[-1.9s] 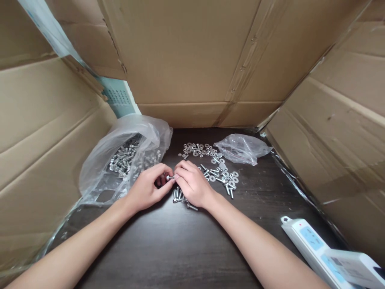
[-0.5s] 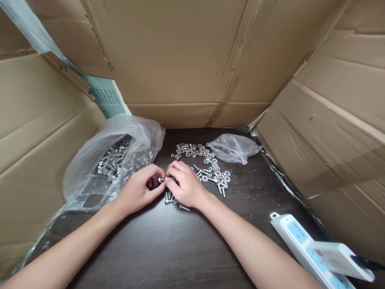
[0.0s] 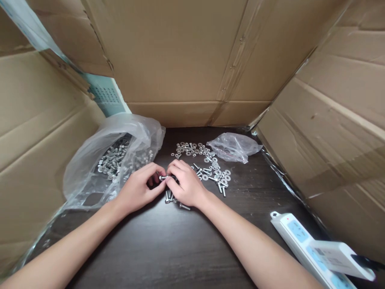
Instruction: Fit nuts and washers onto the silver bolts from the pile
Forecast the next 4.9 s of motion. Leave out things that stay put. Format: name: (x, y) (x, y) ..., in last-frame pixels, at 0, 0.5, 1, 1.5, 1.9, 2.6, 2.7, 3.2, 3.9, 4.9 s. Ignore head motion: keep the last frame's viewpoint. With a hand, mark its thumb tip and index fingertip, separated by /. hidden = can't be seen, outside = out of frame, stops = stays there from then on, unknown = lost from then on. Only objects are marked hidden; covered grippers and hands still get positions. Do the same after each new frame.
left hand: (165, 180)/(164, 178) (165, 180)/(166, 178) (165, 181)/(165, 177) (166, 180)/(165, 176) (164, 180)/(164, 174) (161, 177)/(158, 179) (160, 176)/(157, 179) (159, 178)/(154, 180) (164, 180)/(166, 176) (166, 180)/(165, 177)

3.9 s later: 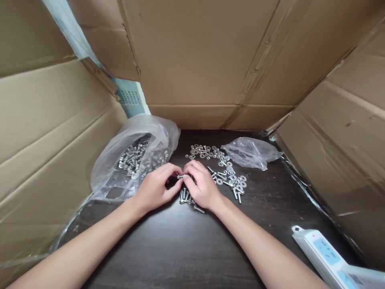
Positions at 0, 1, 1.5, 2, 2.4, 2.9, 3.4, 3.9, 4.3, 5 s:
right hand: (185, 175)/(186, 181) (187, 171)/(185, 180) (191, 175)/(183, 173) (191, 175)/(182, 172) (190, 175)/(181, 173) (190, 175)/(181, 173) (190, 175)/(181, 173) (187, 173)/(181, 174) (185, 173)/(180, 173) (182, 174)/(177, 173)

